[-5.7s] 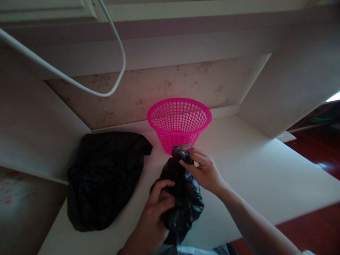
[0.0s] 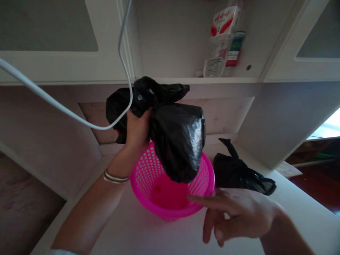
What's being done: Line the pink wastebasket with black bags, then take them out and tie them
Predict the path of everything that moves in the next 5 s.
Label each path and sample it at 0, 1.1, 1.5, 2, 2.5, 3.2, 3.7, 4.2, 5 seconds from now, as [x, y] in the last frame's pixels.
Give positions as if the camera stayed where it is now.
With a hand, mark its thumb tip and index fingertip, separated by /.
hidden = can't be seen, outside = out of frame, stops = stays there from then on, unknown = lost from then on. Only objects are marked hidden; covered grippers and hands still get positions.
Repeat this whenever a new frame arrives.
open black bin liner: hidden [170, 155] [166, 172] [170, 186] [172, 190] [175, 181] [176, 179] [177, 184] [176, 176]
pink plastic wastebasket: [172, 186] [169, 143] [169, 143] [169, 143] [169, 143] hidden hidden hidden hidden
right hand: [215, 234]/[185, 200] [191, 145]/[190, 130] [212, 197]/[205, 195] [216, 206]/[218, 216] [219, 168]/[219, 167] [193, 141]/[193, 147] [190, 145]/[190, 148] [196, 140]/[195, 143] [211, 239]/[183, 216]

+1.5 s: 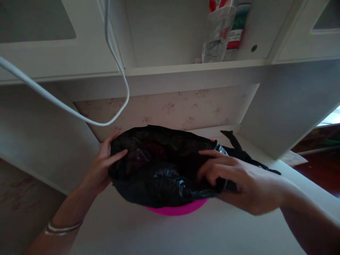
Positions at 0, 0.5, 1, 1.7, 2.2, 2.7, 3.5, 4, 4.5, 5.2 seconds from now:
open black bin liner: [165, 169] [170, 182] [172, 187] [176, 176] [178, 174] [178, 179] [176, 172] [172, 166] [175, 174] [168, 182]
left hand: [130, 149]/[120, 133] [124, 178]/[123, 163] [116, 156]/[123, 156] [144, 140]/[145, 143] [148, 143]/[150, 141] [150, 147]/[150, 147] [157, 205]/[165, 210] [182, 229]/[181, 197] unknown
right hand: [213, 194]/[206, 192] [219, 202]/[220, 212] [221, 162]/[220, 161] [194, 135]/[194, 141] [190, 139]/[191, 142] [196, 134]/[196, 137] [214, 235]/[184, 211] [193, 198]/[193, 196] [191, 226]/[178, 203] [198, 225]/[175, 198]

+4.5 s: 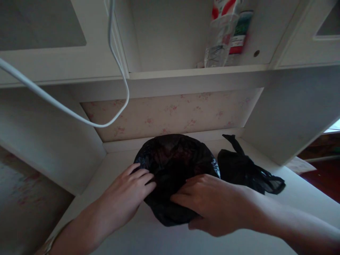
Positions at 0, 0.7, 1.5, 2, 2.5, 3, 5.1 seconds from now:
open black bin liner: [175, 176] [168, 183] [172, 188] [172, 174] [166, 180] [167, 177] [167, 184]
right hand: [190, 228]/[178, 204] [197, 228]/[175, 199] [208, 239]/[190, 222] [192, 245]/[174, 209] [195, 214]/[192, 207] [201, 199]/[197, 201] outside/[176, 227]

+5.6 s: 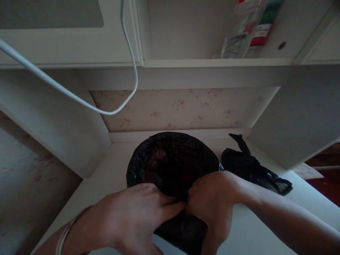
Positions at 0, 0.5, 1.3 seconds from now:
open black bin liner: [173, 181] [170, 176] [168, 175]
left hand: outside/[182, 218] [134, 195]/[163, 192] unknown
right hand: outside/[203, 232] [194, 203]/[193, 201] [200, 202]/[192, 197]

